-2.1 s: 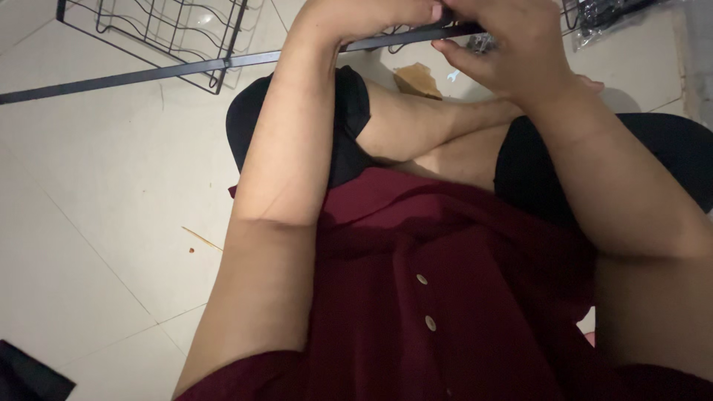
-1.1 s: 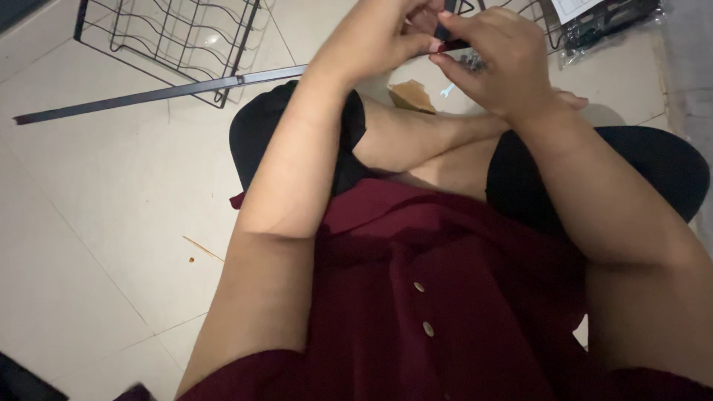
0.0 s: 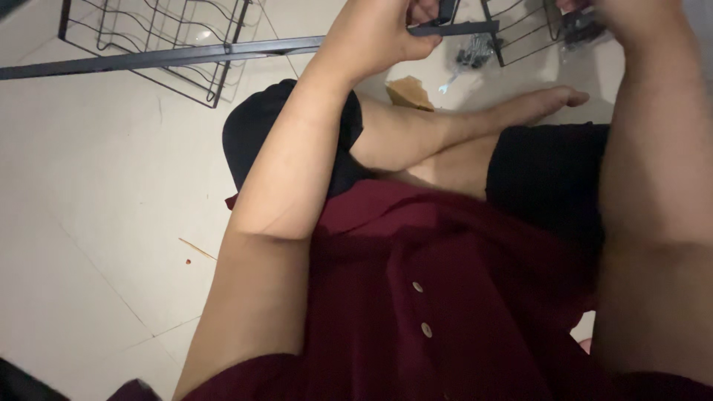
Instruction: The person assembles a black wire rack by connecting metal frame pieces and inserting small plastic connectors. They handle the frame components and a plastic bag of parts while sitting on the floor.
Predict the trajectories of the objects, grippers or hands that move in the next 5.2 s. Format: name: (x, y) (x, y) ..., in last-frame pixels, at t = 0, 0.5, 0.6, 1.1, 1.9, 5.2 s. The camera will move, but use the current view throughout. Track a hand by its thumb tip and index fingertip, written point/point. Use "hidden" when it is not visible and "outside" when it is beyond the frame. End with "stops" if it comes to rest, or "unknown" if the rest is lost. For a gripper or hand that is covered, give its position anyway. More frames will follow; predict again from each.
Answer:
clear plastic bag of small parts: (474, 52) (463, 58) (461, 59) (455, 52) (446, 51) (427, 73)
right hand: (490, 43)/(502, 17) (449, 48)/(446, 31) (461, 50)/(462, 39) (459, 40)/(462, 26) (455, 51)/(469, 34) (487, 31)/(493, 12)

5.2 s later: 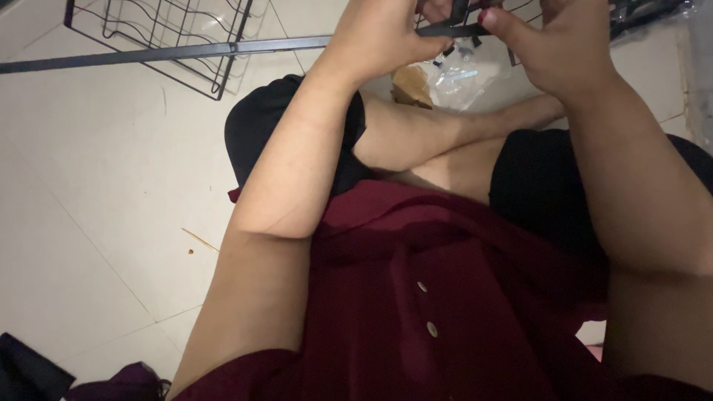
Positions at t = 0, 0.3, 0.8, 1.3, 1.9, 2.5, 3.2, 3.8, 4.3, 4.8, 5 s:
right hand: (493, 24)/(499, 4) (476, 43)/(483, 32) (463, 34)/(468, 39) (465, 55)/(459, 39) (450, 42)/(443, 52) (453, 41)/(446, 57) (438, 67)/(445, 69) (455, 63)/(453, 63) (506, 24)/(494, 24) (466, 14)/(462, 20) (469, 15)/(465, 14)

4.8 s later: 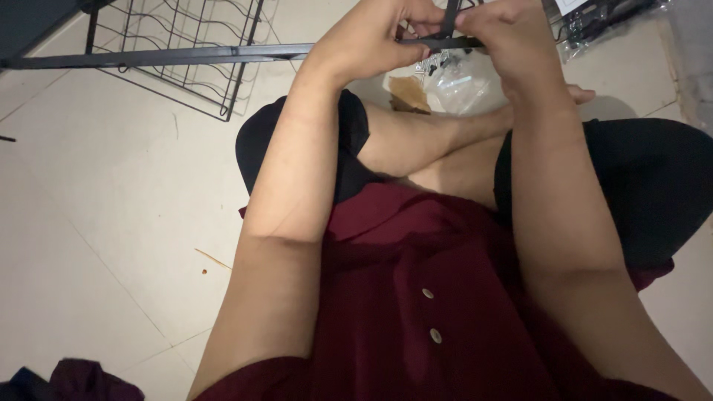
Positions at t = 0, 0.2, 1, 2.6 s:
left hand: (425, 56)/(450, 24) (422, 57)/(447, 20) (423, 53)/(435, 27) (422, 55)/(429, 23)
right hand: (460, 23)/(456, 29) (463, 24)/(460, 23) (466, 63)/(452, 51) (438, 60)/(441, 56)

